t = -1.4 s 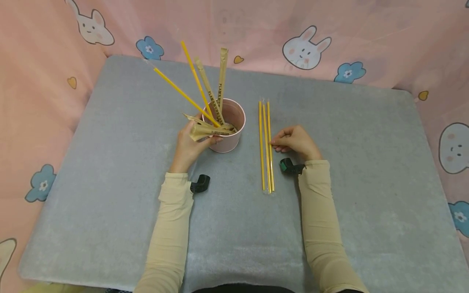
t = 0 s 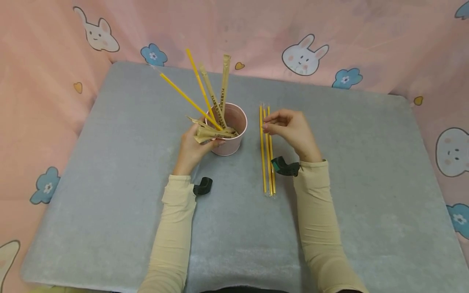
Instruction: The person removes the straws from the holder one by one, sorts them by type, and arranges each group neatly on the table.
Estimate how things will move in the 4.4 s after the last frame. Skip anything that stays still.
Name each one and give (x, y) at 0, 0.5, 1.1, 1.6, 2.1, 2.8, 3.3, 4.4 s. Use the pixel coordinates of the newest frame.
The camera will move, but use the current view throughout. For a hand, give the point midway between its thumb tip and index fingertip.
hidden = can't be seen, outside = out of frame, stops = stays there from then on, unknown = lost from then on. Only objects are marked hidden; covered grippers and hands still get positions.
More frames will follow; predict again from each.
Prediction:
yellow straw in clear wrapper: (193, 103) (193, 103) (193, 103) (193, 103) (192, 105) (197, 97) (227, 82) (289, 71)
right hand: (269, 124) (249, 118) (223, 117) (217, 117) (216, 121) (217, 119) (234, 106) (282, 87)

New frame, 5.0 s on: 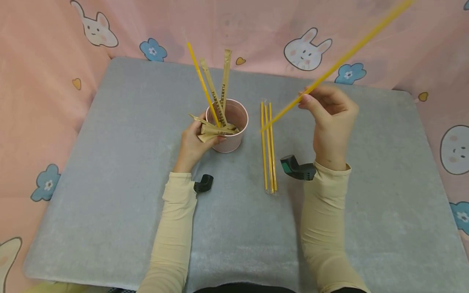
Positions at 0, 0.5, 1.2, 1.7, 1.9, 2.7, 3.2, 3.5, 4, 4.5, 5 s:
yellow straw in clear wrapper: (327, 75) (329, 87) (314, 102) (296, 121) (291, 126) (282, 137) (280, 143) (279, 146) stops
right hand: (310, 94) (312, 110) (308, 123) (298, 132) (296, 133) (288, 142) (286, 146) stops

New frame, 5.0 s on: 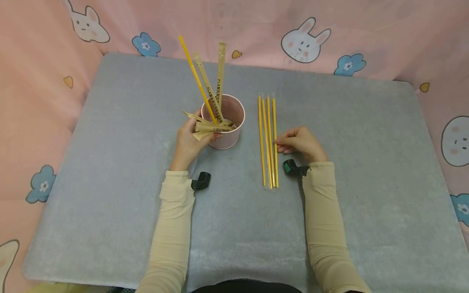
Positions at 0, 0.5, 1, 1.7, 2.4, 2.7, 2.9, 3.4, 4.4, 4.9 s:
right hand: (282, 142) (281, 142) (281, 142) (283, 140) (285, 131) (282, 128) (280, 127) (267, 119) (224, 103) (216, 100)

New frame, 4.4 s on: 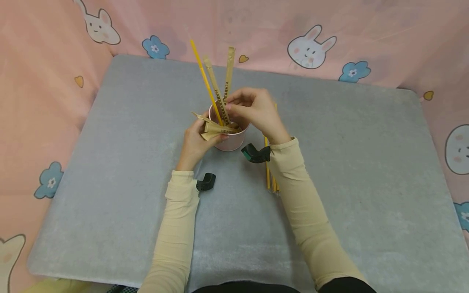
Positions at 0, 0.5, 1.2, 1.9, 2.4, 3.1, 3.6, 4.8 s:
yellow straw in clear wrapper: (207, 83) (207, 83) (205, 84) (203, 88) (212, 82) (247, 66) (274, 65) (333, 84)
right hand: (232, 105) (224, 102) (221, 106) (220, 110) (224, 106) (246, 89) (270, 84) (313, 103)

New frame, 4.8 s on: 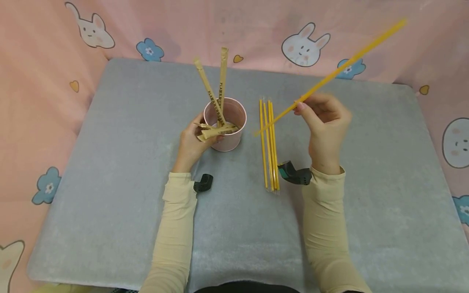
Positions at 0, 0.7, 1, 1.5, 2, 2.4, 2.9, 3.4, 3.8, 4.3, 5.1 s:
yellow straw in clear wrapper: (324, 82) (322, 94) (310, 104) (297, 118) (288, 130) (285, 134) (281, 140) (280, 144) stops
right hand: (305, 101) (310, 116) (307, 120) (301, 129) (294, 134) (291, 137) (287, 140) stops

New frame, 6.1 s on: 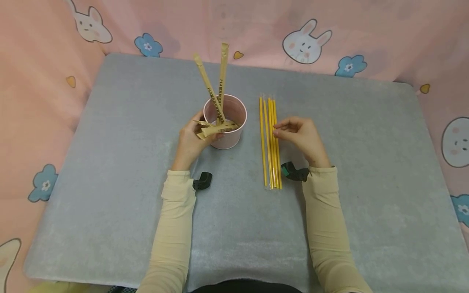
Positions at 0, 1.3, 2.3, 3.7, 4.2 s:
straw in brown paper wrapper: (215, 129) (215, 129) (210, 129) (246, 106) (265, 101)
right hand: (280, 130) (235, 128) (223, 132) (252, 117) (270, 106)

